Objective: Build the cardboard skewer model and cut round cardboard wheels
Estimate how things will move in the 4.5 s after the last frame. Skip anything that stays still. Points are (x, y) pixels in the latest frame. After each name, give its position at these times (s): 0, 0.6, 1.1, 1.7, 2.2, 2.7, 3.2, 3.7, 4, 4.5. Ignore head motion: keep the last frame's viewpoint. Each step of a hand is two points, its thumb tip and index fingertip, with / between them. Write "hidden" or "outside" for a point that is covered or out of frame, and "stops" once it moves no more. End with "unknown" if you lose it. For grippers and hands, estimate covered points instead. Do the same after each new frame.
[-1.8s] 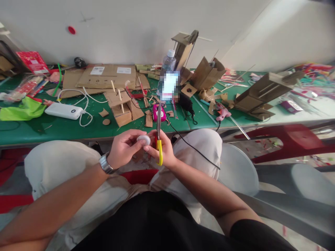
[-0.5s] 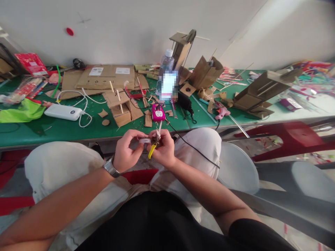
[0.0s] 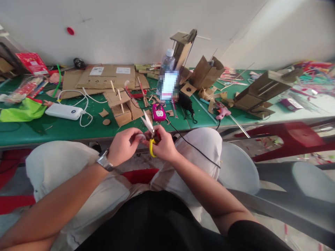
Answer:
yellow and red handled scissors: (152, 134) (161, 134) (164, 131) (165, 129) (164, 131) (155, 136) (151, 136) (156, 134) (154, 136) (150, 136)
white bottle cap: (141, 138) (137, 131) (143, 136) (141, 136) (141, 137) (135, 131) (136, 132) (141, 134) (140, 135) (137, 132)
cardboard strip with cutouts: (149, 135) (150, 124) (155, 124) (146, 122) (142, 122) (130, 116) (129, 113) (136, 119) (138, 121) (135, 116)
left hand: (141, 136)/(142, 136) (140, 128)/(138, 130) (145, 133)/(142, 135) (146, 136)/(144, 136) (146, 138)/(145, 138) (140, 130)/(137, 130) (142, 131)/(138, 130) (144, 135)/(142, 134) (142, 134)/(141, 134) (141, 132)/(137, 132)
right hand: (142, 143)/(150, 134) (142, 139)/(158, 133) (144, 139)/(159, 132) (148, 136)/(159, 130) (146, 139)/(160, 131) (144, 137)/(147, 134) (140, 142)/(143, 134) (151, 132)/(149, 133) (145, 137)/(147, 138) (144, 146)/(144, 136)

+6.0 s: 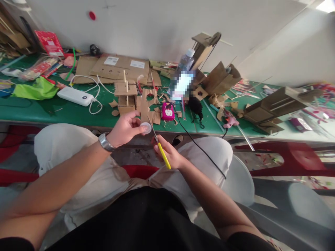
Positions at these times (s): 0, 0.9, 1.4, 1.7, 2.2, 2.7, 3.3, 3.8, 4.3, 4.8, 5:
yellow and red handled scissors: (158, 142) (160, 144) (158, 146) (158, 146) (157, 149) (156, 152) stops
white bottle cap: (146, 128) (145, 130) (143, 133) (142, 134) (140, 137) (138, 141) (138, 138) (143, 136) (142, 137) (141, 141) (141, 142)
cardboard strip with cutouts: (147, 105) (149, 107) (151, 112) (151, 112) (152, 118) (150, 124) (150, 122) (154, 119) (154, 119) (154, 125) (154, 126)
left hand: (149, 128)/(145, 116) (146, 131)/(144, 98) (145, 134)/(148, 102) (145, 134)/(148, 102) (143, 139)/(151, 107) (140, 142)/(152, 113) (141, 139)/(150, 112) (146, 138)/(152, 110) (146, 137)/(152, 111) (146, 141)/(154, 117) (144, 143)/(154, 119)

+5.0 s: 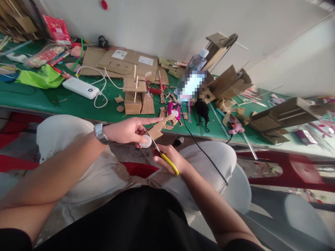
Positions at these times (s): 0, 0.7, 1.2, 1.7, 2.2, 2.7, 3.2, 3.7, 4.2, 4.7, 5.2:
yellow and red handled scissors: (159, 151) (159, 156) (164, 147) (163, 146) (163, 145) (162, 145) (164, 147) (161, 144) (183, 138) (172, 134) (179, 135)
white bottle cap: (146, 141) (142, 146) (152, 132) (152, 130) (152, 129) (151, 129) (152, 131) (150, 122) (148, 121) (152, 127) (150, 123)
cardboard strip with cutouts: (161, 126) (158, 133) (174, 127) (173, 125) (172, 123) (170, 124) (174, 126) (170, 115) (165, 119) (163, 123) (165, 124)
left hand: (150, 143)/(161, 119) (145, 150)/(159, 127) (157, 133)/(152, 123) (158, 130)/(152, 127) (158, 129)/(150, 127) (158, 131)/(150, 128) (159, 132)/(151, 129) (156, 121)/(147, 120) (152, 120)/(148, 118) (150, 128)/(154, 122) (153, 124)/(152, 123)
right hand: (150, 161)/(157, 159) (150, 162)/(158, 161) (152, 150)/(159, 152) (153, 150)/(158, 152) (154, 147)/(157, 152) (155, 145)/(157, 155) (153, 153)/(158, 152) (152, 146)/(156, 148) (164, 134)/(168, 132) (153, 130)/(160, 123) (158, 133)/(164, 126)

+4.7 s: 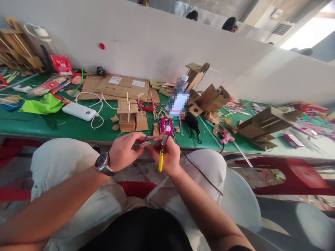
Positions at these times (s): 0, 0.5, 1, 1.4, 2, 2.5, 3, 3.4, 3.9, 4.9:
yellow and red handled scissors: (162, 149) (168, 150) (147, 157) (149, 153) (153, 153) (153, 153) (151, 152) (153, 155) (156, 134) (158, 142)
white bottle cap: (144, 144) (142, 140) (128, 125) (136, 133) (139, 136) (140, 139) (136, 139) (137, 139) (136, 133) (146, 142)
cardboard strip with cutouts: (154, 139) (156, 140) (146, 113) (158, 125) (162, 139) (161, 148) (155, 148) (150, 143) hidden hidden
left hand: (143, 145)/(146, 139) (145, 141)/(144, 140) (133, 124)/(127, 125) (142, 133)/(136, 134) (144, 136)/(140, 133) (145, 139)/(141, 137) (141, 140)/(136, 127) (140, 140)/(135, 127) (140, 133)/(136, 128) (148, 144)/(147, 139)
right hand: (145, 147)/(151, 140) (149, 149)/(155, 142) (135, 161)/(138, 157) (136, 156)/(139, 150) (140, 154)/(144, 156) (142, 151)/(144, 154) (141, 154)/(143, 155) (140, 152)/(150, 159) (144, 134)/(150, 136) (143, 150)/(144, 138)

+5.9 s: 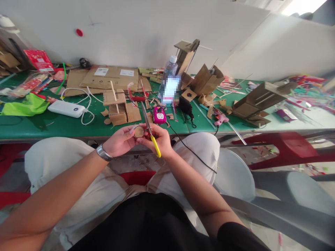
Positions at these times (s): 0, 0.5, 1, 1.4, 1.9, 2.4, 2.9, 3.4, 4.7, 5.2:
yellow and red handled scissors: (151, 133) (149, 134) (152, 132) (157, 128) (157, 127) (147, 132) (147, 132) (148, 131) (146, 131) (161, 109)
white bottle cap: (134, 131) (135, 131) (136, 129) (136, 127) (135, 124) stops
round cardboard wheel: (139, 132) (139, 131) (140, 131) (148, 125) (149, 124) (140, 131) (101, 115) (106, 120) hidden hidden
left hand: (137, 130)/(144, 130) (137, 130)/(144, 130) (134, 125)/(143, 127) (140, 130)/(139, 123) (139, 127)/(138, 118) (142, 129)/(140, 133) (106, 119)/(105, 117) (107, 121)/(110, 117) (104, 123)/(106, 119) (104, 123)/(107, 122)
right hand: (136, 143)/(138, 127) (135, 143)/(139, 125) (136, 141)/(140, 125) (142, 131)/(148, 121) (143, 126)/(148, 122) (136, 138)/(140, 127) (135, 138)/(138, 130) (136, 136)/(139, 131) (135, 134)/(140, 134) (147, 110)/(154, 112)

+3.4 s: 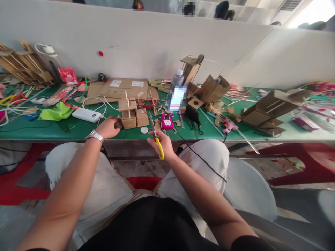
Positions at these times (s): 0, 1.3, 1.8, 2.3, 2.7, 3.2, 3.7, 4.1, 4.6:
yellow and red handled scissors: (156, 136) (154, 136) (168, 116) (158, 97) (155, 99) (157, 97) (161, 102) (169, 110) (159, 126)
round cardboard wheel: (118, 125) hidden hidden hidden hidden hidden (112, 117) stops
small pointed cardboard scrap: (119, 118) (119, 118) (119, 118) (119, 118) (119, 116) (120, 116) (110, 105) (138, 124) (146, 124)
red bottle cap: hidden hidden hidden hidden hidden hidden hidden (155, 119) (151, 128)
left hand: (120, 126)/(122, 123) (116, 127)/(118, 124) (117, 128)/(119, 127) (113, 124)/(117, 122) (113, 122)/(117, 118) (119, 120)/(119, 117) (112, 109)/(111, 109) (140, 132)/(141, 122) (153, 134)/(151, 127)
right hand: (145, 140)/(148, 135) (144, 138)/(148, 138) (156, 117)/(162, 119) (154, 97)/(157, 95) (154, 100)/(156, 97) (159, 97)/(157, 94) unknown

